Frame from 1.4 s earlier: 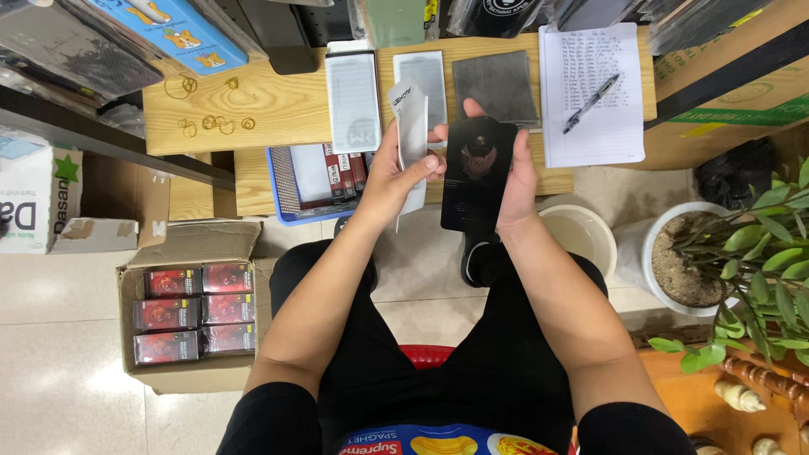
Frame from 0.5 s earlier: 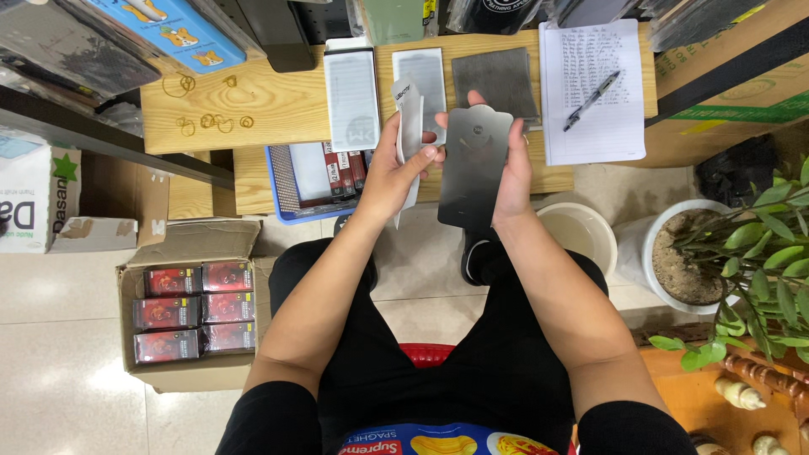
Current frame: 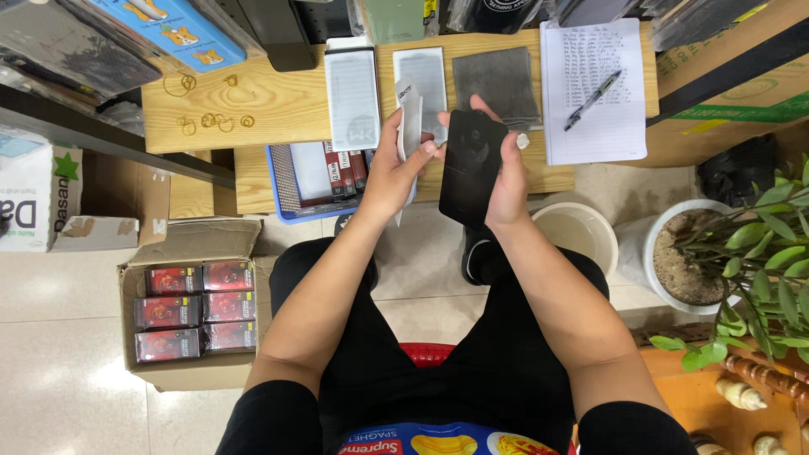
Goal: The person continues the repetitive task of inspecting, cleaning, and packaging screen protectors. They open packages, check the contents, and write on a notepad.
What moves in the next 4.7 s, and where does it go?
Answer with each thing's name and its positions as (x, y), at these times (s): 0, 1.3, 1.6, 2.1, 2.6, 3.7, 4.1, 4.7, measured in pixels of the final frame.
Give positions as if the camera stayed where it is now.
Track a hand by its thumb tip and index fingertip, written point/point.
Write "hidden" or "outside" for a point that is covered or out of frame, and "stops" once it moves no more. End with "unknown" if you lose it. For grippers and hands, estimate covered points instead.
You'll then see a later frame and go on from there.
black glass screen protector: (471, 168) (473, 173) (472, 174) (473, 173) (462, 154) (433, 157) (435, 154) (461, 184)
white paper sleeve: (408, 143) (415, 144) (416, 143) (416, 143) (431, 154) (397, 165) (395, 163) (427, 191)
left hand: (433, 150)/(411, 113) (433, 154)/(433, 138) (436, 154)/(435, 138) (437, 156)/(434, 137) (458, 174)/(437, 127) (398, 152)/(458, 155) (398, 145)/(462, 158) (435, 170)/(481, 190)
right hand: (516, 137)/(474, 105) (523, 135)/(473, 104) (519, 135)/(471, 105) (519, 133)/(471, 103) (494, 131)/(494, 90) (482, 129)/(481, 132) (478, 127)/(476, 122) (513, 150)/(479, 107)

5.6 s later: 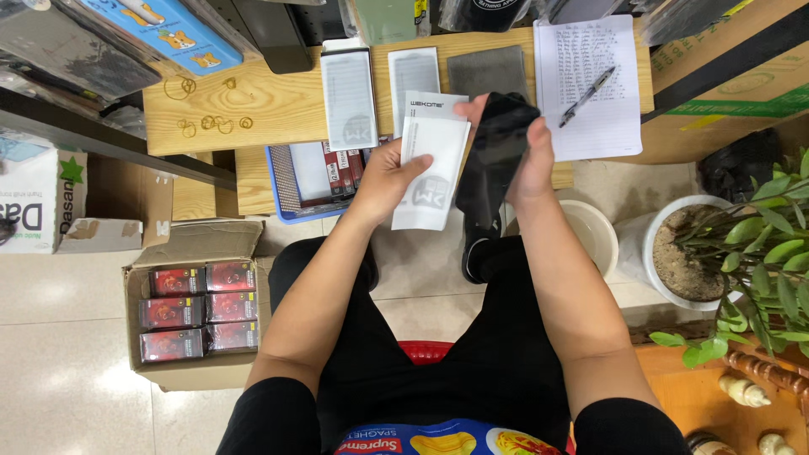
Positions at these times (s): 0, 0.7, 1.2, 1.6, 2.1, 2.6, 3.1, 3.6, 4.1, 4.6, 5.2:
black glass screen protector: (494, 158) (530, 135) (522, 131) (499, 131) (448, 164) hidden hidden hidden hidden hidden hidden
white paper sleeve: (430, 162) (433, 203) (442, 220) (445, 221) (437, 210) (410, 190) (415, 183) (376, 148) (430, 149) (448, 160) (367, 158)
left hand: (431, 163)/(434, 160) (435, 171)/(438, 172) (456, 201)/(459, 196) (468, 205)/(475, 198) (446, 174)/(448, 170) (434, 152)/(435, 149) (439, 174)/(436, 159) (384, 126)/(376, 122) (424, 150)/(424, 162) (444, 165)/(434, 175) (337, 104)/(343, 127)
right hand: (546, 127)/(474, 107) (600, 100)/(520, 78) (589, 88)/(517, 66) (555, 84)/(485, 72) (483, 120)/(445, 107) (430, 167)/(432, 139) (436, 159)/(441, 141) (395, 207)/(400, 206) (427, 147)/(423, 158) (475, 112)/(475, 123) (382, 207)/(391, 222)

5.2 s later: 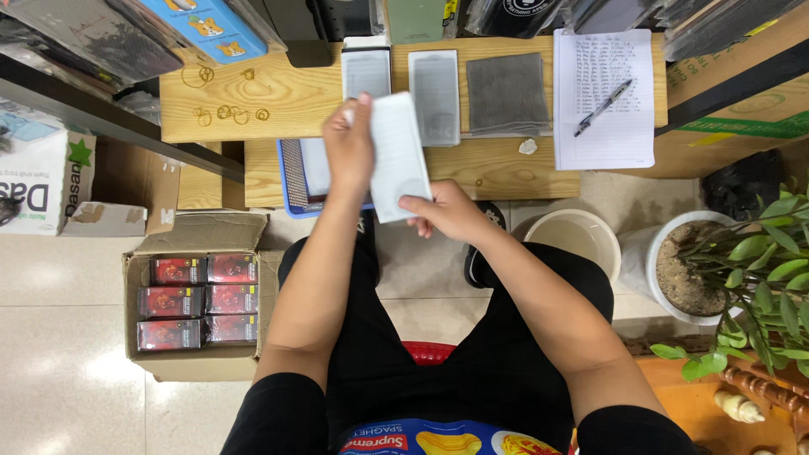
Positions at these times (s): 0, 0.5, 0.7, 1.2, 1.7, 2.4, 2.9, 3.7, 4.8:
white paper sleeve: (396, 157) (429, 144) (453, 172) (403, 132) (365, 98) stops
white paper sleeve: (435, 97) (435, 97) (435, 97) (435, 97) (435, 97) (437, 100) (406, 115) (410, 140) (499, 194)
black glass screen protector: hidden hidden hidden hidden hidden hidden hidden (428, 69) (509, 139)
left hand: (362, 102)/(366, 125) (423, 137)/(417, 145) (451, 164)/(448, 166) (393, 132)/(391, 114) (356, 107)/(344, 96) (392, 124)/(358, 98) (382, 90)/(386, 89) (386, 112)/(460, 138) (473, 160)/(509, 191)
right hand: (400, 206)/(408, 222) (434, 154)/(431, 176) (473, 128)/(470, 140) (495, 118)/(492, 126) (457, 140)/(463, 142) (454, 137)/(466, 142) (438, 159)/(438, 169) (429, 192)/(427, 190) (529, 124)/(523, 122)

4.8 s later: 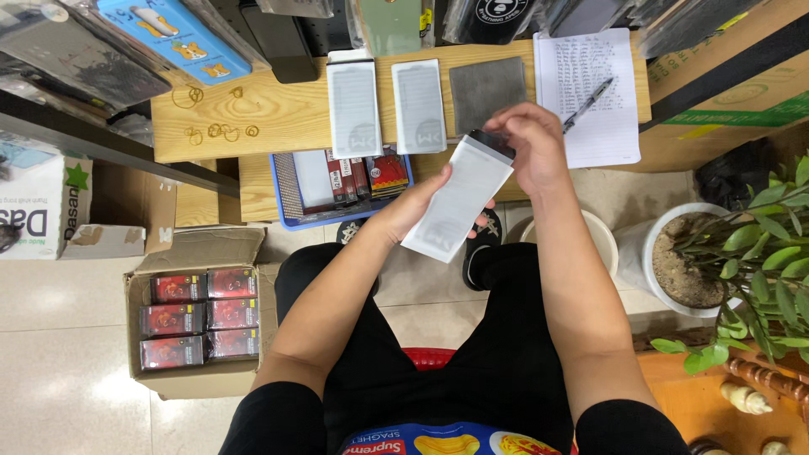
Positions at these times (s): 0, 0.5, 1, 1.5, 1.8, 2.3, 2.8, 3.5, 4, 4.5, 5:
white paper sleeve: (458, 198) (462, 203) (462, 220) (452, 207) (432, 209) (412, 187) (387, 169) (387, 171) (386, 169) (378, 169) (409, 188)
black glass screen protector: (490, 143) (492, 137) (561, 123) (478, 163) (458, 184) (437, 172) (414, 158) (417, 163) (414, 158) (409, 153) (441, 181)
left hand: (455, 165)/(493, 193) (459, 167)/(495, 193) (463, 214)/(497, 219) (449, 165)/(496, 184) (442, 160)/(484, 172) (417, 149)/(460, 159) (389, 137)/(433, 135) (399, 146)/(434, 143) (393, 141)/(427, 140) (381, 133)/(424, 135) (428, 158)/(460, 165)
right hand: (510, 127)/(504, 125) (521, 121)/(489, 100) (643, 94)/(605, 76) (532, 100)/(487, 98) (495, 118)/(458, 123) (478, 153)/(461, 105) (421, 209)/(399, 163) (427, 200)/(407, 159) (433, 200)/(427, 141) (401, 230)/(378, 193) (458, 176)/(445, 123)

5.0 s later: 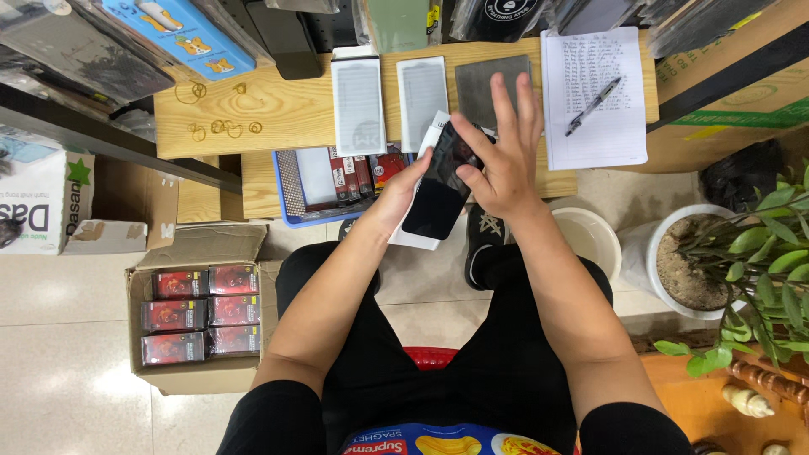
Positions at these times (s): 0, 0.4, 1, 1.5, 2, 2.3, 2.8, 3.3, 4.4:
white paper sleeve: (416, 187) (390, 164) (401, 177) (421, 177) (407, 171) (400, 172) (387, 156) (358, 148) (362, 153)
black glass screen protector: (446, 179) (415, 149) (423, 159) (442, 174) (431, 165) (431, 160) (407, 144) (364, 127) (367, 129)
left hand: (433, 157)/(465, 164) (390, 131)/(429, 133) (399, 128)/(447, 132) (427, 151)/(463, 149) (406, 147)/(447, 137) (407, 143)/(444, 138) (377, 127)/(430, 123) (333, 113)/(385, 99) (326, 116)/(382, 102)
right hand: (465, 175)/(452, 121) (409, 240)/(389, 188) (418, 211)/(397, 169) (460, 170)/(467, 106) (461, 162)/(459, 105) (466, 156)/(469, 100) (444, 181)/(441, 125) (422, 220)/(404, 170) (435, 220)/(412, 173)

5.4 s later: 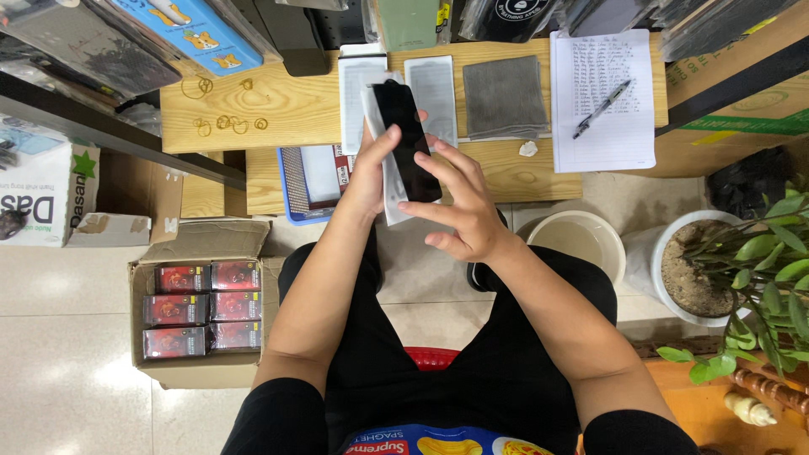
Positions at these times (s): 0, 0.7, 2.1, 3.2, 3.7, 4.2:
white paper sleeve: (384, 154) (436, 187) (426, 170) (410, 154) (420, 159) (428, 162)
black glass screen protector: (406, 140) (454, 209) (445, 179) (500, 161) (496, 166) (491, 164)
left hand: (400, 134)/(398, 106) (464, 190)/(467, 130) (434, 154)/(466, 152) (403, 137)/(409, 119) (413, 142)/(428, 132) (423, 140)/(440, 140)
right hand: (430, 252)/(398, 212) (489, 168)/(468, 122) (453, 186)/(443, 130) (554, 121)/(502, 92) (549, 130)/(488, 104) (540, 123)/(487, 99)

